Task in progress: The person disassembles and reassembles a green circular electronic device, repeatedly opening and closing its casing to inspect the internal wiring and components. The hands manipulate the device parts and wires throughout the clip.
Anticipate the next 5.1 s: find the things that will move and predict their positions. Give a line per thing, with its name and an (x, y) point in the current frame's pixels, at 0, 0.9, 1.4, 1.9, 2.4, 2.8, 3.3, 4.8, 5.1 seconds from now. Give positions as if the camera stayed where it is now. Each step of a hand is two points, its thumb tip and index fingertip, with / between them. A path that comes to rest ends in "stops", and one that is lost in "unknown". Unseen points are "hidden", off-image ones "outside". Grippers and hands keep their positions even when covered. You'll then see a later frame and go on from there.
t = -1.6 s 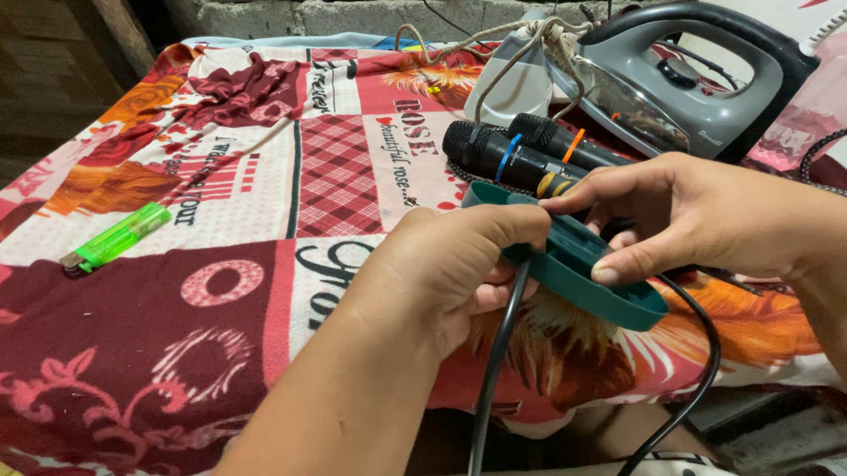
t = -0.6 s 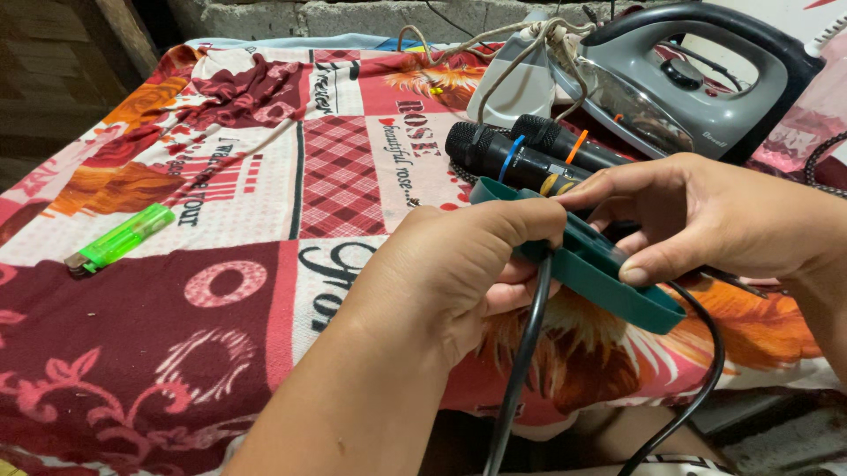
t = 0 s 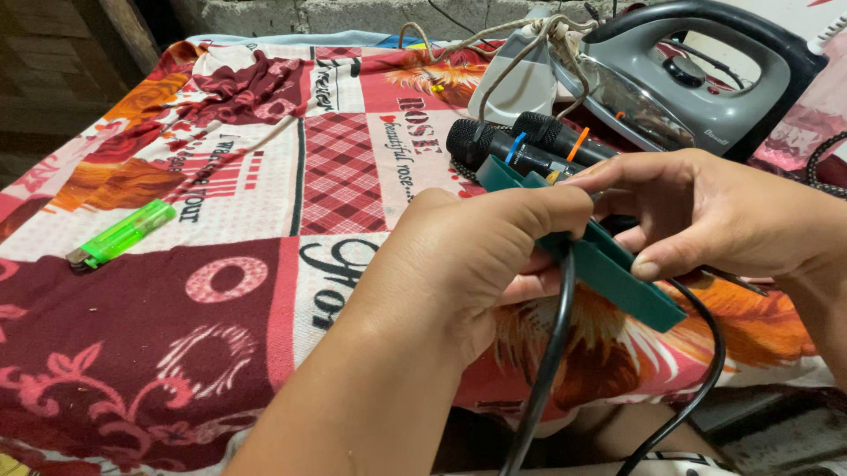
green circular device with black power cord: (582, 246) (584, 243) (580, 242) (581, 247) (584, 247) (583, 242) (554, 268) (584, 242) (600, 243)
left hand: (586, 209)/(580, 231) (590, 214)/(579, 233) (575, 218)/(568, 224) (573, 209)/(564, 225) (601, 215)/(598, 224) (610, 211)/(605, 214) (516, 273)/(520, 271) (527, 255)/(530, 222) (541, 259)/(545, 215)
right hand: (635, 272)/(568, 200) (629, 276)/(565, 190) (633, 275)/(569, 191) (630, 270)/(573, 205) (635, 277)/(569, 206) (634, 271)/(575, 203) (571, 307)/(546, 235) (633, 175)/(644, 145) (643, 183)/(613, 168)

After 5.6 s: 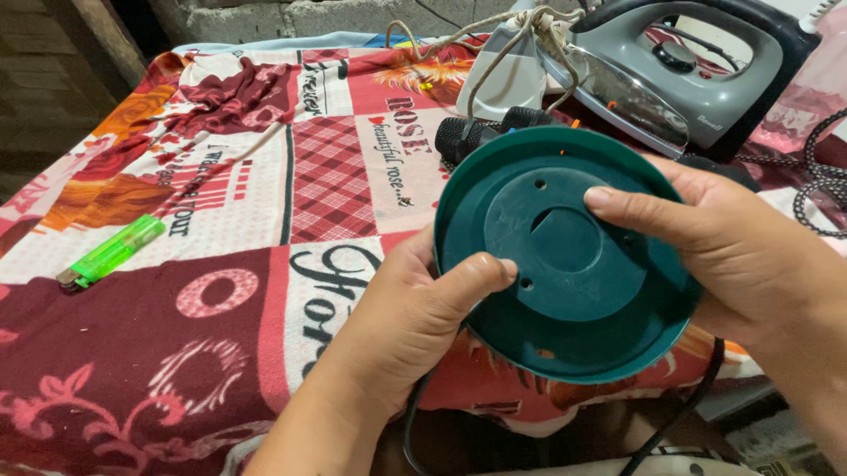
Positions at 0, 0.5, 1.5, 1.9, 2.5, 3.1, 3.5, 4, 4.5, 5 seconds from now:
green circular device with black power cord: (568, 253) (566, 247) (540, 256) (542, 275) (543, 279) (537, 254) (549, 251) (541, 243) stops
small metal screw: hidden hidden hidden hidden (428, 191) (506, 240) (526, 251) (527, 250) (529, 250) (534, 247)
left hand: (510, 262)/(521, 229) (507, 268)/(519, 222) (486, 260)/(497, 256) (488, 270)/(503, 266) (491, 265)/(504, 271) (492, 236)/(503, 252) (510, 227)/(526, 239) (514, 223)/(531, 235) (517, 228)/(528, 231) (522, 228)/(532, 237)
right hand: (598, 196)/(582, 181) (604, 192)/(578, 171) (584, 184)/(567, 200) (436, 161)/(426, 154) (434, 188)/(426, 183) (521, 240)/(502, 233) (547, 265)/(534, 252) (555, 259)/(539, 245) (545, 261)/(537, 252) (553, 265)/(546, 244)

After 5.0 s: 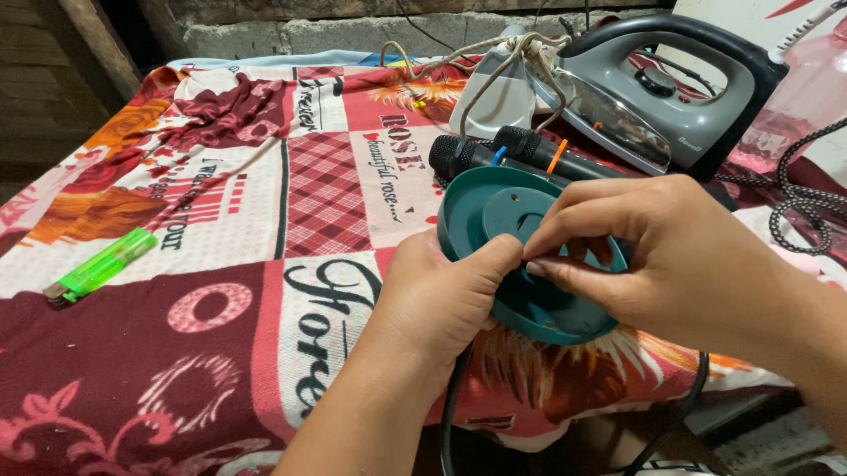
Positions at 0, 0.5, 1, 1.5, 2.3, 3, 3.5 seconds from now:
green circular device with black power cord: (532, 254) (535, 257) (541, 254) (510, 243) (517, 243) (486, 233) (488, 235)
small metal screw: (525, 263) (518, 260) (510, 258) (503, 255) (510, 255) (487, 251) (489, 254)
black and yellow screwdriver: hidden hidden hidden (596, 211) (598, 208) (684, 59) (685, 97)
left hand: (514, 245)/(523, 254) (517, 245)/(527, 248) (521, 243)/(530, 247) (494, 236)/(502, 228) (499, 237)/(504, 238) (480, 237)/(480, 219) (481, 238)/(481, 220)
right hand: (544, 280)/(536, 261) (534, 280)/(535, 261) (550, 281)/(542, 257) (621, 257)/(622, 194) (575, 243)/(571, 193) (768, 13)/outside (751, 72)/(736, 40)

